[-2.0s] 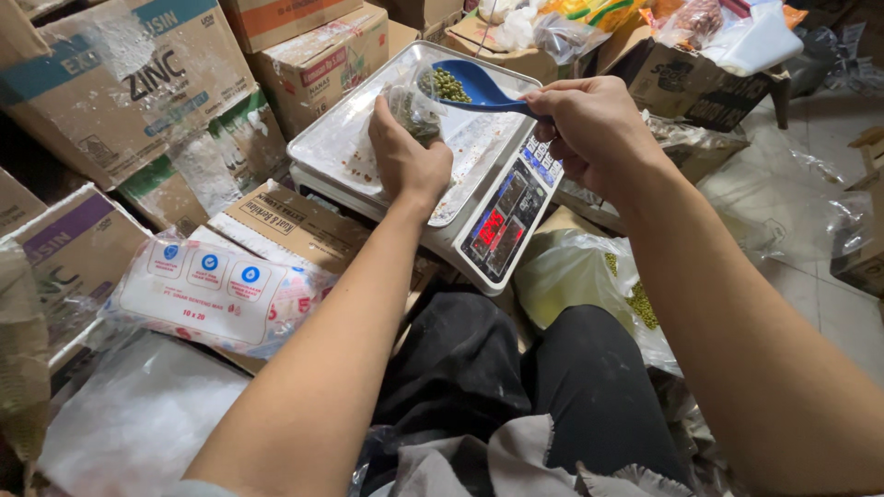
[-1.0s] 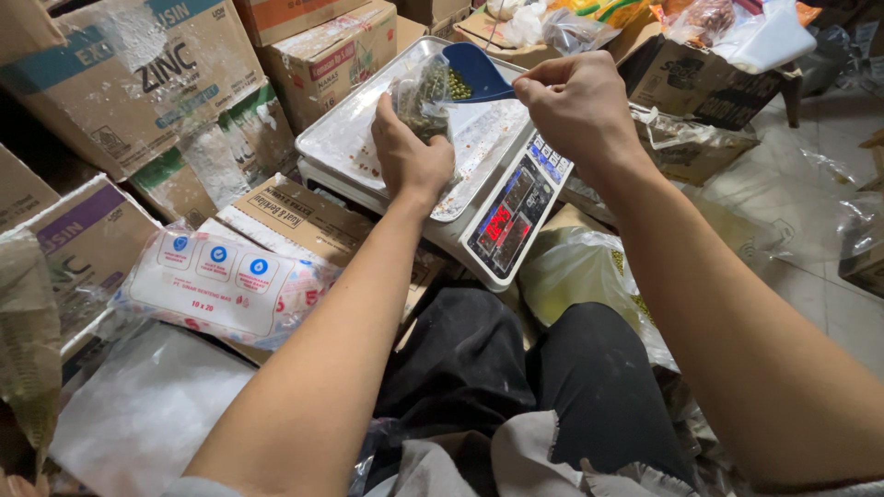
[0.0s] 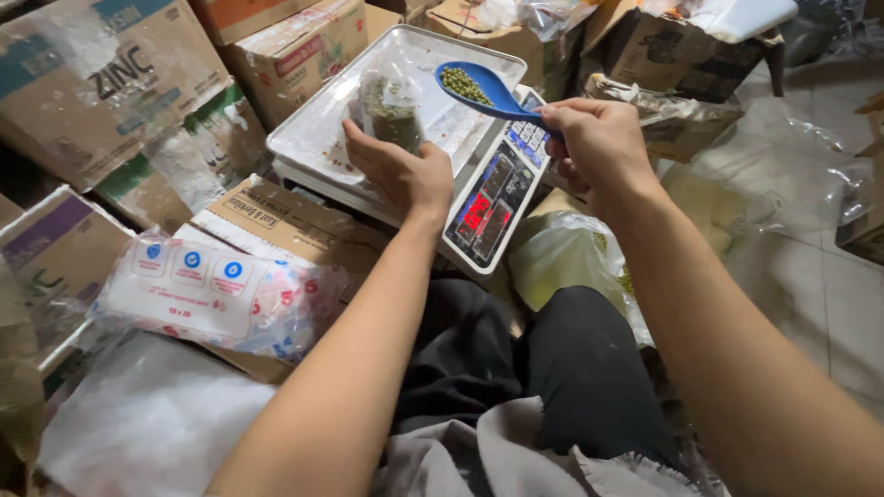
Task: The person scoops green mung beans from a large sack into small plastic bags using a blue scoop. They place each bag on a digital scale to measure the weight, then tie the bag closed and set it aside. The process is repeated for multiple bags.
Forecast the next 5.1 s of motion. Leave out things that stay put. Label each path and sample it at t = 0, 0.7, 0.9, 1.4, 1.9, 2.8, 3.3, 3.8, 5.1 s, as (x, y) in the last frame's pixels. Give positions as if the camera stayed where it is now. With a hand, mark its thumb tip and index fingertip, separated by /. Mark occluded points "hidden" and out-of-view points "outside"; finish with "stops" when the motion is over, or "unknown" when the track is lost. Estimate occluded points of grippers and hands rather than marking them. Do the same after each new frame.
blue plastic scoop: (486, 94) (647, 234) (689, 269) (680, 280) (650, 227) (330, 235) (316, 235) stops
small bag of mung beans: (392, 113) (389, 124) (389, 124) (389, 124) (389, 124) (389, 124) (389, 124) (413, 138) (400, 137)
left hand: (413, 145)/(341, 122) (599, 244)/(563, 192) (619, 261)/(589, 210) (612, 264)/(604, 229) (579, 250)/(560, 220) (354, 230)/(286, 231) (360, 171)/(336, 157) (413, 16)/(343, 26) (340, 56)/(323, 40)
right hand: (548, 110)/(535, 117) (681, 265)/(666, 261) (716, 305)/(703, 300) (685, 324)/(691, 308) (673, 262)/(666, 256) (393, 270)/(384, 268) (366, 235)/(364, 227) (410, 63)/(422, 70) (466, 30)/outside

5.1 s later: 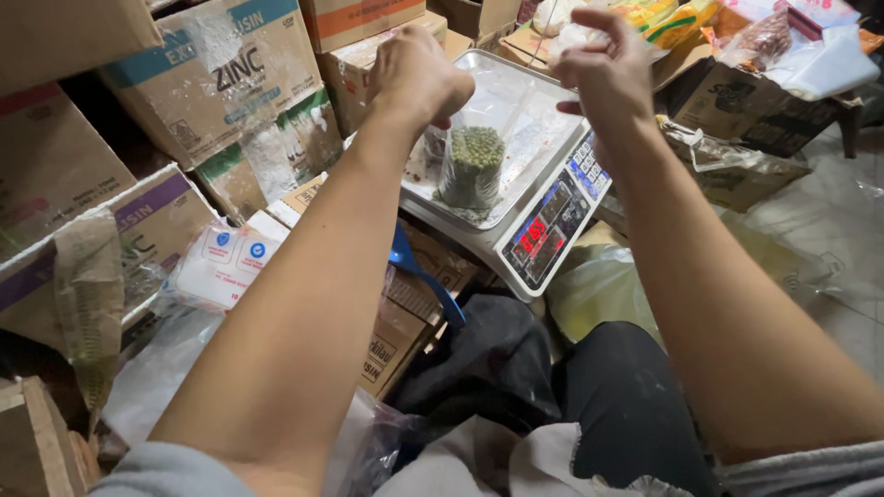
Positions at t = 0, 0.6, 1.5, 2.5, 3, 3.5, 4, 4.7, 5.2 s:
small bag of mung beans: (474, 159) (479, 181) (484, 217) (532, 206) (553, 233) (567, 232) (579, 239) (554, 263) (582, 256)
left hand: (442, 81)/(426, 65) (492, 125)/(477, 89) (518, 135)/(517, 142) (559, 122)/(568, 157) (605, 171)/(616, 188) (631, 182)/(636, 187) (649, 200)/(649, 207) (617, 206)/(609, 232) (611, 231)/(628, 230)
right hand: (563, 70)/(579, 20) (489, 127)/(477, 129) (524, 127)/(502, 160) (614, 49)/(654, 0) (615, 91)/(612, 112) (649, 88)/(637, 112) (668, 100)/(655, 133) (646, 218)/(626, 168) (673, 238)/(655, 252)

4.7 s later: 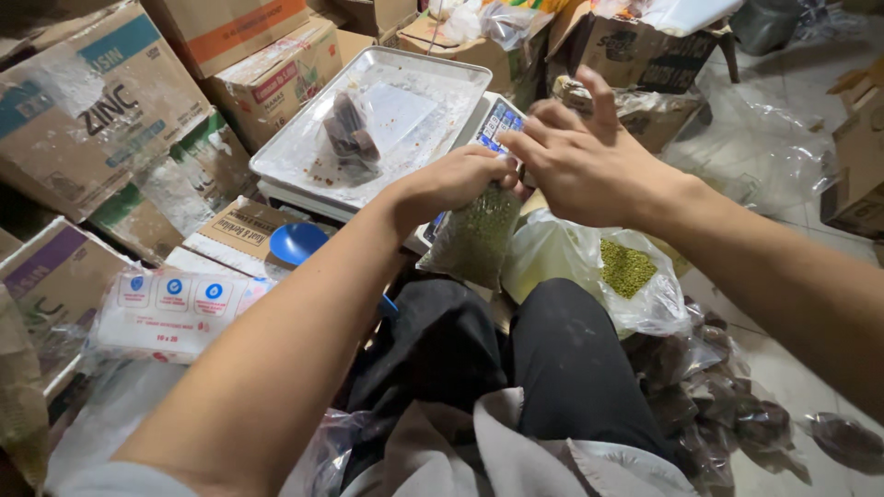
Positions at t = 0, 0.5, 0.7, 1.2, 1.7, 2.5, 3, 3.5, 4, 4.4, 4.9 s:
small bag of mung beans: (477, 235) (501, 223) (538, 214) (599, 166) (570, 187) (619, 287) (614, 340) (625, 347) (636, 338) (638, 332) (643, 335)
left hand: (514, 166)/(514, 193) (498, 191)/(518, 187) (565, 150)/(579, 147) (543, 110)/(535, 124) (528, 165)/(502, 190) (660, 239)/(661, 224) (647, 272)/(639, 266) (639, 287)/(647, 283) (638, 272)/(620, 234) (650, 267)/(653, 260) (677, 267)/(660, 266)
right hand: (525, 172)/(491, 128) (560, 185)/(552, 202) (604, 144)/(564, 144) (527, 153)/(542, 148) (528, 196)/(533, 216) (678, 221)/(657, 228) (660, 267)/(650, 265) (649, 283)/(658, 274) (651, 279)/(661, 275) (681, 289)/(659, 272) (680, 286)/(679, 268)

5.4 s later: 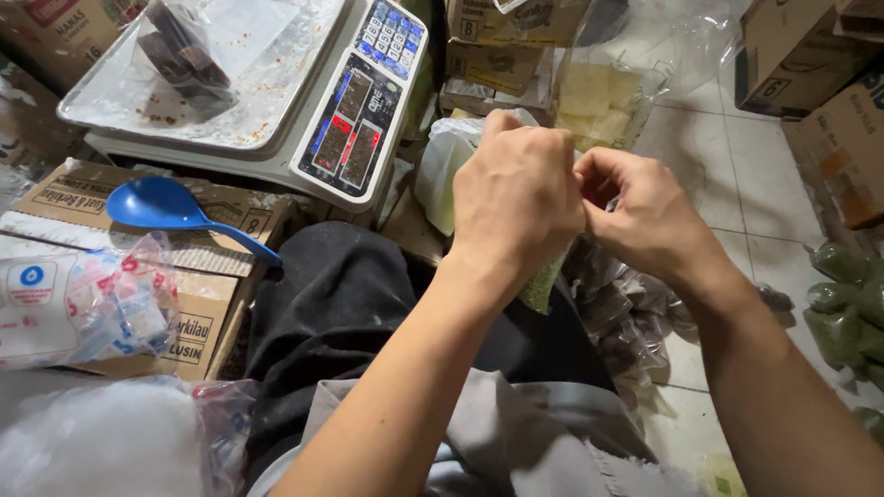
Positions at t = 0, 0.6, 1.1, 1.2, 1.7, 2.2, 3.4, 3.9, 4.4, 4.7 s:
small bag of mung beans: (544, 273) (544, 261) (547, 256) (548, 257) (543, 242) (622, 323) hidden hidden hidden hidden
left hand: (574, 173)/(564, 174) (565, 189)/(568, 167) (556, 196)/(570, 190) (556, 194)/(569, 191) (532, 169)/(545, 178) (644, 245)/(624, 244) (784, 358)/(762, 322) (742, 312)/(725, 297) (666, 226)/(649, 230) (570, 179)/(539, 239)
right hand: (561, 201)/(570, 195) (577, 167)/(577, 177) (604, 129)/(597, 181) (603, 123)/(595, 171) (568, 212)/(567, 191) (634, 297)/(605, 292) outside (825, 327)/(825, 328) (704, 259)/(708, 241) (586, 214)/(578, 216)

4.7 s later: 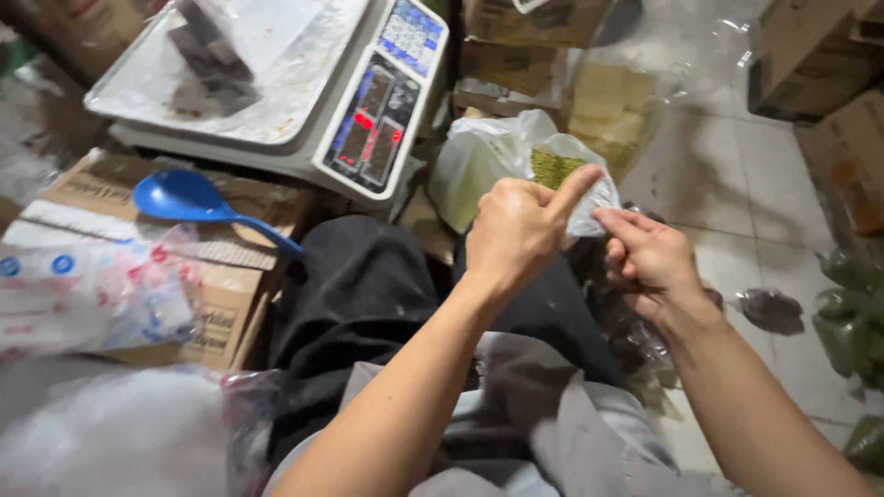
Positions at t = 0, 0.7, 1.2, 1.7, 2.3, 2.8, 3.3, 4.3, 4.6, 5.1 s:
printed pack of plastic bags: (80, 294) (80, 294) (94, 304) (88, 302) (101, 303) stops
empty clear plastic bag: hidden hidden hidden hidden (202, 261) (388, 156) (555, 131) (526, 175) (510, 190) (484, 203)
left hand: (595, 175)/(561, 235) (267, 202)/(262, 227) (186, 311)/(97, 301) (148, 298)/(151, 288) (195, 288)/(135, 280) (282, 193)/(306, 190) (495, 203)/(484, 182) (517, 184)/(497, 197) (494, 197)/(491, 178) (443, 200)/(476, 177)
right hand: (604, 212)/(596, 215) (293, 287)/(298, 291) (212, 311)/(201, 301) (180, 294)/(201, 294) (251, 234)/(269, 234) (443, 86)/(438, 93) (663, 85)/(616, 81) (567, 199)/(544, 191) (536, 212)/(512, 186) (511, 191)/(490, 183)

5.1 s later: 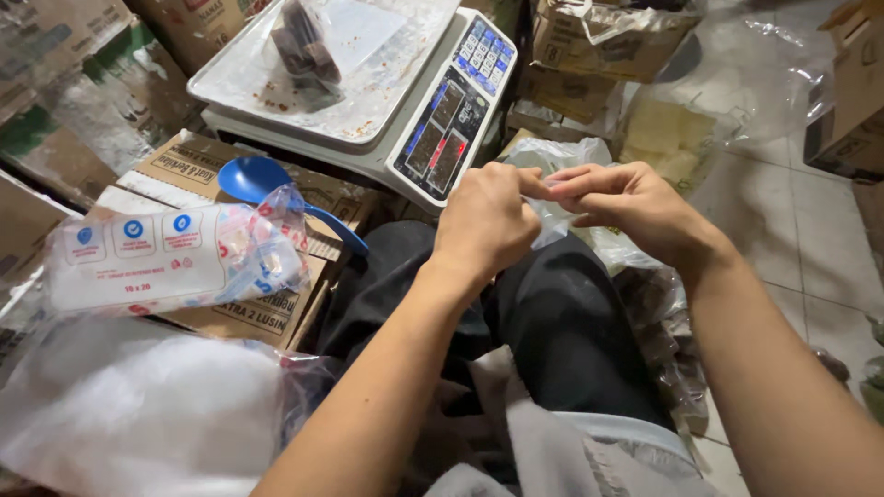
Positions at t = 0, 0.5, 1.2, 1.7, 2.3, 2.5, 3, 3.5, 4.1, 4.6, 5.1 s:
empty clear plastic bag: (550, 210) (506, 95) (542, 87) (554, 85) (546, 83) (545, 86) (543, 86) (523, 112) (497, 143) (522, 125) (521, 120)
clear plastic cup scoop: hidden hidden (566, 187) (602, 176) (576, 191) (558, 206) (585, 191) (586, 187) (654, 126) (699, 107) (699, 111)
left hand: (513, 202)/(546, 184) (561, 150)/(481, 99) (538, 120)/(528, 104) (541, 93)/(536, 85) (543, 92)/(540, 87) (541, 89)/(541, 81) (547, 87)/(541, 82) (542, 66)/(529, 109) (574, 129)/(571, 104) (630, 147)/(609, 133) (621, 134)/(625, 96)
right hand: (576, 201)/(556, 191) (614, 193)/(608, 184) (562, 188)/(620, 203) (589, 181)/(648, 169) (580, 178)/(592, 175) (548, 185)/(551, 188) (587, 196)/(589, 199) (627, 195)/(615, 186) (716, 122)/(691, 114) (765, 75)/(754, 64) (746, 84)/(749, 65)

